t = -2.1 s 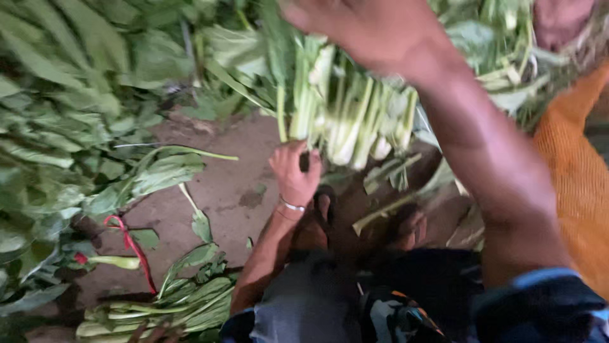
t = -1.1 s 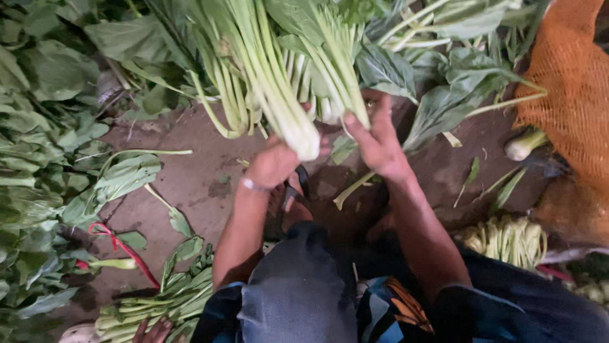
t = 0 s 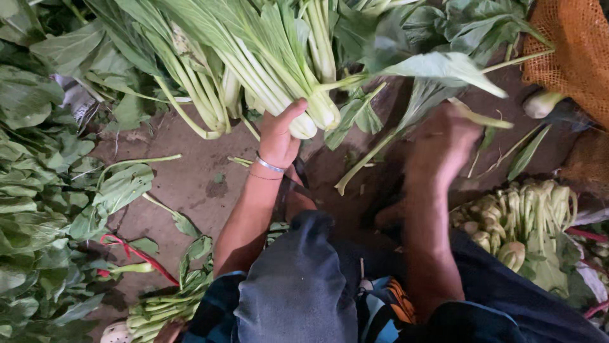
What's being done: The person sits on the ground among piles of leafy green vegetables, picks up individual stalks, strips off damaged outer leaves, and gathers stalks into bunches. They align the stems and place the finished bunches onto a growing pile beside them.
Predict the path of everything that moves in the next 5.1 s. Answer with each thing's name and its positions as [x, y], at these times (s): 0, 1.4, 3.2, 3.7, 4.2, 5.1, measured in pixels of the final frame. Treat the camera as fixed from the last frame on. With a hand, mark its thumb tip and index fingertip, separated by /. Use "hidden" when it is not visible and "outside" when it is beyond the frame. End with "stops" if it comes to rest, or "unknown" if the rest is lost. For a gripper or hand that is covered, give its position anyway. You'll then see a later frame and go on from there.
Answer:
bunch of pale-stemmed greens: [262, 57] [249, 60] outside hidden hidden hidden
bunch of pale-stemmed greens: [190, 67] [190, 67] [190, 67] [190, 67] [180, 46] [251, 62]
left hand: [302, 104]/[299, 81] [289, 98]/[299, 78] [202, 112]/[190, 110] [227, 110]/[218, 105] [239, 120]/[220, 110] [297, 133]/[269, 82]
right hand: [458, 117]/[477, 102] [305, 107]/[318, 99] outside unknown

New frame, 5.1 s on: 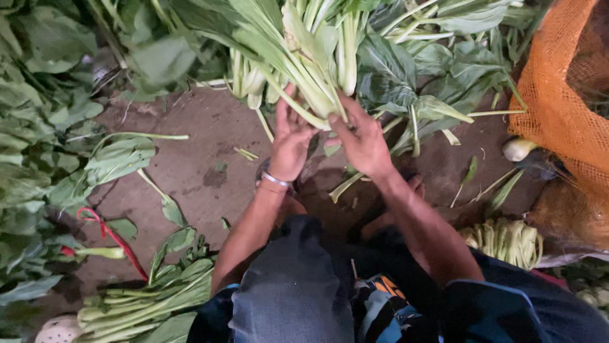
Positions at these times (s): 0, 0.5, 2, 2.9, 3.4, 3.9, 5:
bunch of pale-stemmed greens: [290, 57] [307, 61] [278, 76] [266, 43] [268, 38] [270, 50] [237, 66]
dark oval leaf with stalk: hidden hidden [482, 89] [473, 71] [465, 56] stops
left hand: [311, 134]/[292, 85] [328, 123]/[314, 91] [294, 120]/[312, 67] [272, 79]/[291, 42] [295, 78]/[308, 63] [274, 83]/[301, 72] [235, 101]/[278, 70]
right hand: [333, 120]/[334, 96] [326, 144]/[341, 119] [472, 136]/[472, 129] [436, 6]/outside unknown

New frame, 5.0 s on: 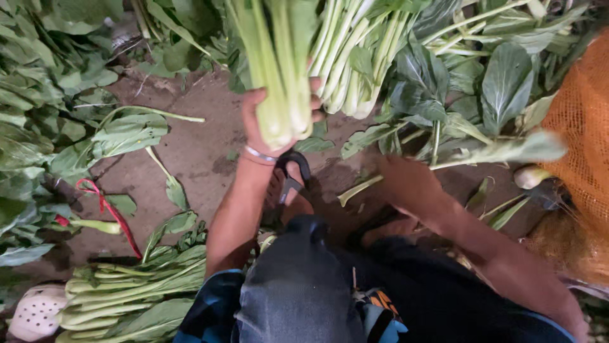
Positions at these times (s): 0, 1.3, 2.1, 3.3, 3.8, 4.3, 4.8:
bunch of pale-stemmed greens: [276, 62] [256, 73] [315, 72] [305, 64] [321, 63] [461, 179] [404, 193]
curved pale leaf stalk: hidden hidden [485, 141] [454, 112] stops
left hand: [261, 94]/[308, 65] [256, 122]/[296, 88] [295, 108]/[332, 73] [314, 101]/[337, 73] [328, 106]/[329, 89] [366, 157]/[383, 137] [352, 160]/[363, 148]
right hand: [393, 190]/[387, 168] [417, 94]/[439, 68] [422, 152]/[451, 140] [384, 100]/[393, 72] [328, 88]/[329, 66] [382, 147]/[381, 132] [382, 156]/[378, 143]

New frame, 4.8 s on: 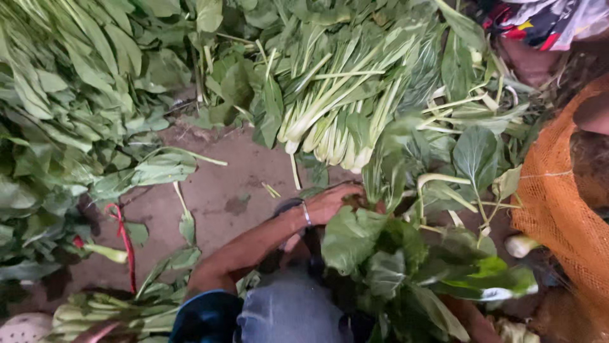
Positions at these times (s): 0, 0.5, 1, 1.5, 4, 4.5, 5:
bunch of pale-stemmed greens: [400, 252] [378, 254] [382, 261] [380, 246] hidden hidden hidden
left hand: [352, 218]/[362, 207] [358, 213]/[369, 207] [358, 213]/[369, 207] [332, 223]/[343, 199] [261, 150]/[233, 138] [263, 152]/[233, 139] [264, 160]/[234, 144]
right hand: [379, 217]/[375, 205] [373, 210]/[368, 198] [360, 210]/[353, 200] [345, 210]/[336, 200] unknown

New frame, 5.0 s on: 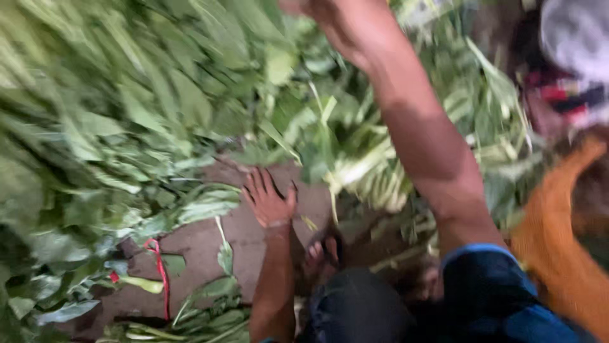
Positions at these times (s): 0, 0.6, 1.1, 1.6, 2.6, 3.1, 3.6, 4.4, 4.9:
thin leafy sprigs: hidden hidden hidden hidden hidden [246, 149] [243, 186] [376, 259] [420, 185]
long loose leaves with stalks: hidden [385, 123] [385, 123] [395, 129] [499, 221] [523, 242] stops
left hand: [292, 185]/[262, 167] [321, 158]/[312, 139] [348, 109]/[350, 100] [277, 156]/[250, 136] [352, 155]/[358, 132] [257, 197]/[256, 187] [270, 227]/[268, 220] [379, 265]/[371, 240] [241, 122]/[220, 117]

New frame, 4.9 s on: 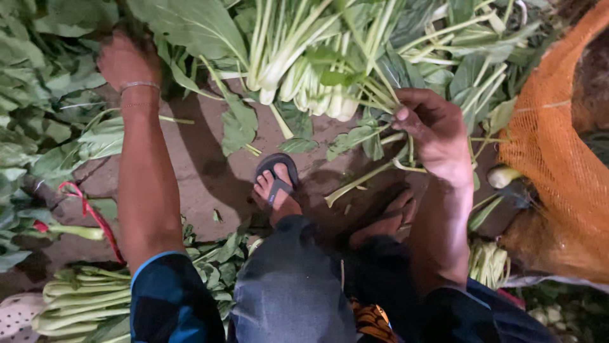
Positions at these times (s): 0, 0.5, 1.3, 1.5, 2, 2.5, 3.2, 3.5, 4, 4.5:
thin leafy sprigs: [366, 71] [420, 127] [354, 82] [319, 79] [237, 52] hidden hidden hidden hidden hidden
bunch of pale-stemmed greens: hidden hidden hidden hidden [305, 35] [297, 38] [329, 69] [282, 87] [179, 96] [242, 92]
left hand: [147, 30]/[117, 24] [246, 137]/[252, 135] [380, 137]/[390, 129] [358, 122]/[364, 103] [273, 107]/[280, 88] [287, 76]/[265, 63] [306, 104]/[332, 110] [260, 129]/[304, 127] [175, 156]/[209, 117] [250, 124]/[278, 115]
right hand: [400, 112]/[399, 98] [494, 119]/[481, 124] [400, 132]/[406, 123] [370, 135]/[374, 129] [432, 113]/[472, 88] [300, 125]/[309, 100] [345, 108]/[334, 92] [308, 101]/[333, 66] [374, 64]/[378, 55] [415, 69]/[415, 55]

